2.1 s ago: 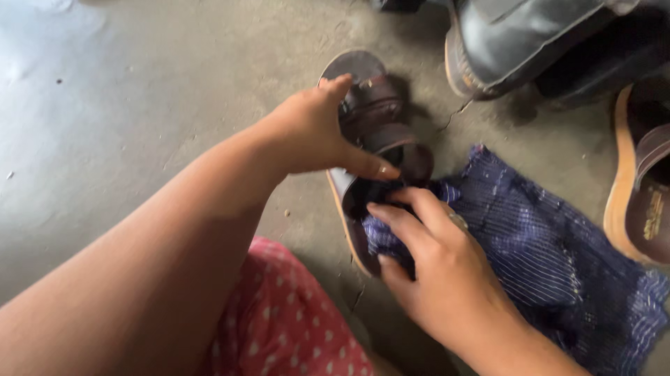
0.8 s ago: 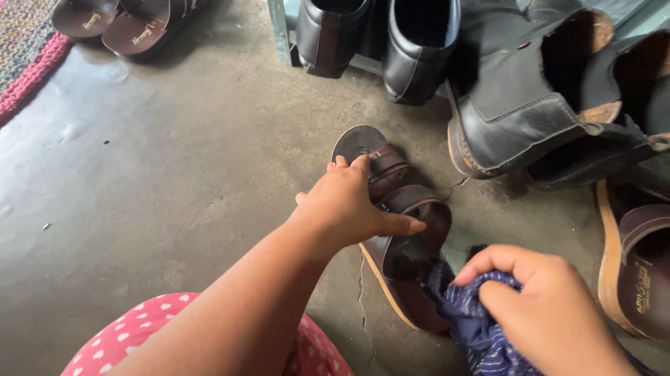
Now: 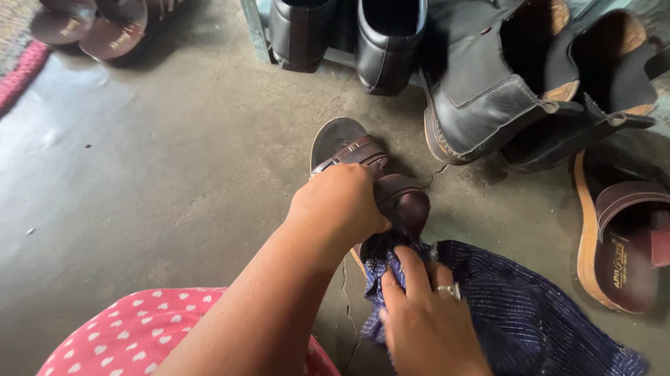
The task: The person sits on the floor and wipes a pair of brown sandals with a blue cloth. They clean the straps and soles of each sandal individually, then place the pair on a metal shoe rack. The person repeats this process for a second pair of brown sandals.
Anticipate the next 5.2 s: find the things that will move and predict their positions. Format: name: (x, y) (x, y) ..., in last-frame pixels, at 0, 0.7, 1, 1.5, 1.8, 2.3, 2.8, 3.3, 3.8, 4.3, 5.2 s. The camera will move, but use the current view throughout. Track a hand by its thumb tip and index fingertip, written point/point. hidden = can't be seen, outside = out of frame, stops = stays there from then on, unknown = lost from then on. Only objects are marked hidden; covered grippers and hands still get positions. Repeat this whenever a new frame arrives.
brown buckled sandal with tan sole: (379, 204) (383, 215) (380, 211) (384, 216) (403, 232) (398, 244) (398, 240) (390, 255) (383, 209) (372, 218) (408, 235)
blue striped cloth: (502, 308) (509, 287) (512, 292) (539, 296) (520, 297) (535, 293) (530, 298) (539, 304) (540, 298) (530, 299) (541, 296)
left hand: (380, 232)/(365, 200) (389, 224)/(370, 200) (376, 219)/(372, 194) (374, 220)/(376, 185) (373, 228)/(379, 191) (349, 226)/(365, 205) (377, 274)/(375, 230) (391, 230)/(387, 183) (379, 169)/(345, 141) (364, 176)/(331, 149) (440, 263)/(407, 183)
right hand: (383, 309)/(385, 268) (477, 298)/(452, 294) (430, 303)/(395, 291) (468, 309)/(449, 309) (518, 245)/(503, 217) (420, 294)/(408, 261) (434, 243)/(451, 225) (428, 270)/(438, 259) (457, 258)/(461, 236) (403, 311)/(400, 272) (483, 232)/(509, 224)

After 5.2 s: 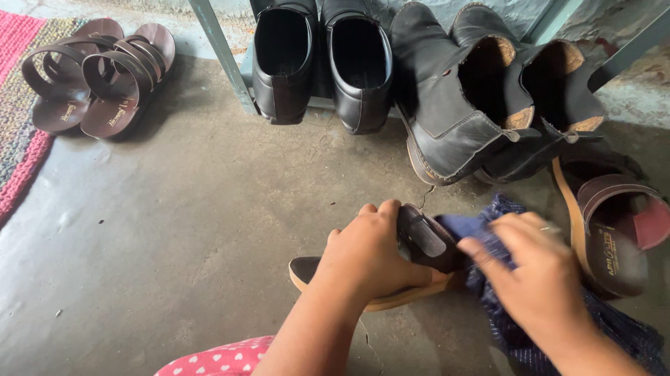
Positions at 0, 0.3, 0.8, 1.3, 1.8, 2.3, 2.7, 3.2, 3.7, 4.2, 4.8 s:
brown buckled sandal with tan sole: (403, 261) (403, 260) (403, 264) (403, 264) (400, 260) (402, 262) (403, 264) (405, 263) (409, 263) (416, 247) (418, 255)
blue striped cloth: (534, 298) (524, 302) (562, 297) (562, 298) (563, 301) (560, 305) (562, 305) (564, 304) (524, 300) (535, 297) (542, 299)
left hand: (436, 283)/(394, 212) (423, 262)/(401, 227) (422, 258)/(398, 220) (429, 255)/(397, 219) (426, 244)/(391, 212) (424, 244)/(397, 217) (417, 249)/(399, 218) (417, 248)/(398, 219) (419, 262)/(411, 218) (396, 283)/(452, 254) (420, 281)/(400, 223)
right hand: (470, 245)/(493, 233) (502, 233)/(515, 251) (470, 270)/(461, 258) (483, 261)/(470, 250) (466, 267)/(457, 249) (453, 288)/(447, 264) (473, 266)/(458, 253) (459, 280)/(455, 266) (530, 233)/(520, 235) (548, 228)/(538, 220) (445, 270)/(457, 242)

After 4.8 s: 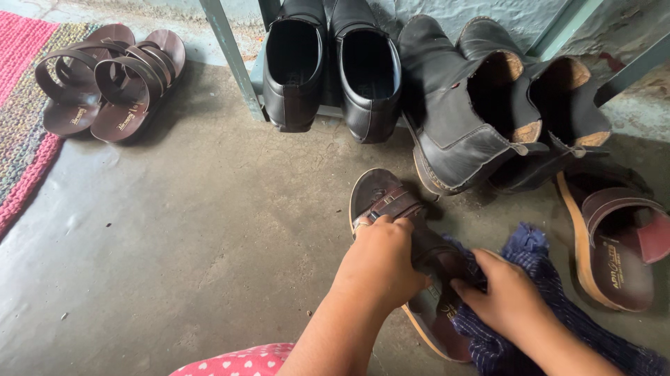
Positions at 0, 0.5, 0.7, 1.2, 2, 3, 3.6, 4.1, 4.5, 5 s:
brown buckled sandal with tan sole: (424, 261) (415, 250) (411, 247) (412, 243) (412, 252) (404, 273) (493, 309) outside hidden hidden
brown buckled sandal with tan sole: (612, 232) (612, 232) (612, 232) (612, 232) (612, 232) (612, 232) (637, 229) outside hidden hidden
blue striped cloth: (544, 308) (535, 313) (534, 319) (534, 319) (541, 306) (524, 313) (524, 313) (524, 313) hidden hidden
left hand: (426, 288)/(406, 229) (423, 281)/(406, 234) (426, 282)/(405, 232) (426, 282)/(405, 227) (430, 280)/(406, 228) (398, 245)/(405, 216) (460, 257)/(452, 211) outside unknown
right hand: (449, 277)/(462, 249) (410, 318)/(421, 316) (408, 327)/(422, 303) (408, 328)/(413, 315) (450, 278)/(446, 229) (495, 362)/(457, 288) (557, 269)/(603, 286) outside unknown

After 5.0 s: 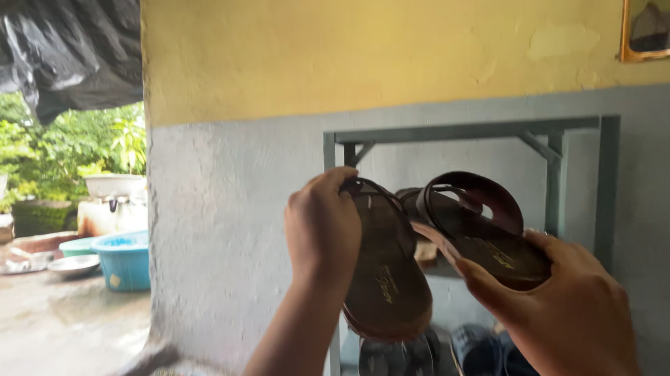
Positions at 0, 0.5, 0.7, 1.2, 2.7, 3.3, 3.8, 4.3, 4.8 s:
brown buckled sandal with tan sole: (382, 261) (346, 122) (353, 100) (364, 99) (361, 86) (361, 87) (353, 85) (353, 85) hidden
brown buckled sandal with tan sole: (473, 230) (453, 108) (447, 83) (433, 77) (424, 80) (425, 82) (423, 80) (423, 80) hidden
left hand: (336, 193)/(350, 169) (293, 50)/(307, 33) (310, 32)/(321, 20) (345, 51)/(350, 48) (348, 95)/(358, 88) (349, 101)/(351, 83) (340, 122)/(330, 89) (281, 256)/(277, 236) outside
right hand: (464, 280)/(507, 242) (444, 138)/(499, 114) (427, 110)/(490, 96) (405, 89)/(460, 88) (437, 91)/(432, 85) (440, 104)/(437, 89) (390, 121)/(393, 98) (315, 249)/(319, 251) outside

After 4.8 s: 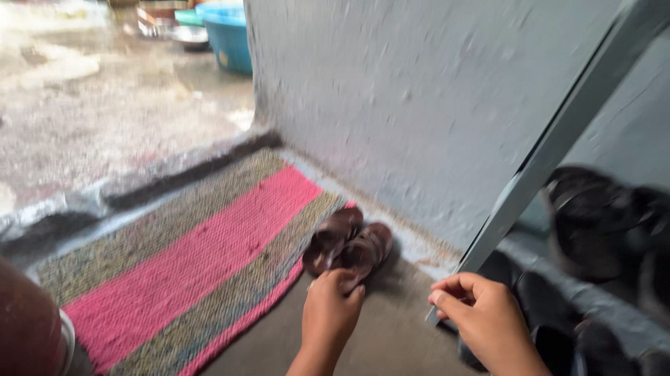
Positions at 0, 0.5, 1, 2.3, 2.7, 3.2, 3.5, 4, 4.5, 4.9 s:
brown crisscross strap sandal: (330, 240) (337, 240) (335, 264) outside stops
brown crisscross strap sandal: (365, 254) (373, 255) (378, 283) outside outside outside outside outside outside outside
left hand: (362, 290)/(351, 276) (366, 278)/(357, 263) (366, 278)/(351, 275) outside outside outside outside outside outside outside
right hand: (431, 292)/(433, 291) (409, 327)/(406, 329) (444, 343)/(437, 343) outside outside outside outside outside outside outside

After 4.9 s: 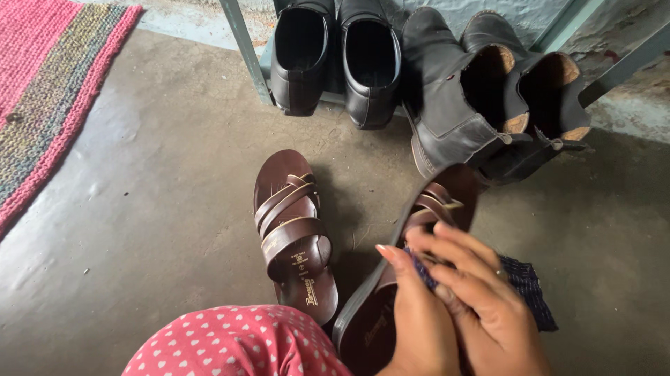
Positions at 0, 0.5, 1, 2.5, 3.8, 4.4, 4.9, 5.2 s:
blue striped cloth: (502, 287) (521, 275) (497, 270) (486, 277) (485, 246) (519, 267) (516, 256) (531, 291)
brown crisscross strap sandal: (408, 266) (415, 273) (395, 257) (405, 248) (398, 240) (457, 263) (449, 257) (407, 234)
left hand: (383, 255)/(433, 227) (430, 248)/(443, 236) (374, 221)/(420, 213) (387, 213)/(411, 209) (411, 210)/(428, 204) (398, 187)/(379, 187) (408, 209)/(459, 222) (380, 213)/(403, 211)
right hand: (436, 286)/(421, 259) (554, 205)/(549, 197) (458, 281)/(436, 246) (474, 294)/(447, 264) (446, 290)/(452, 230) (508, 244)/(519, 225) (490, 239)/(506, 220) (552, 251)/(553, 233)

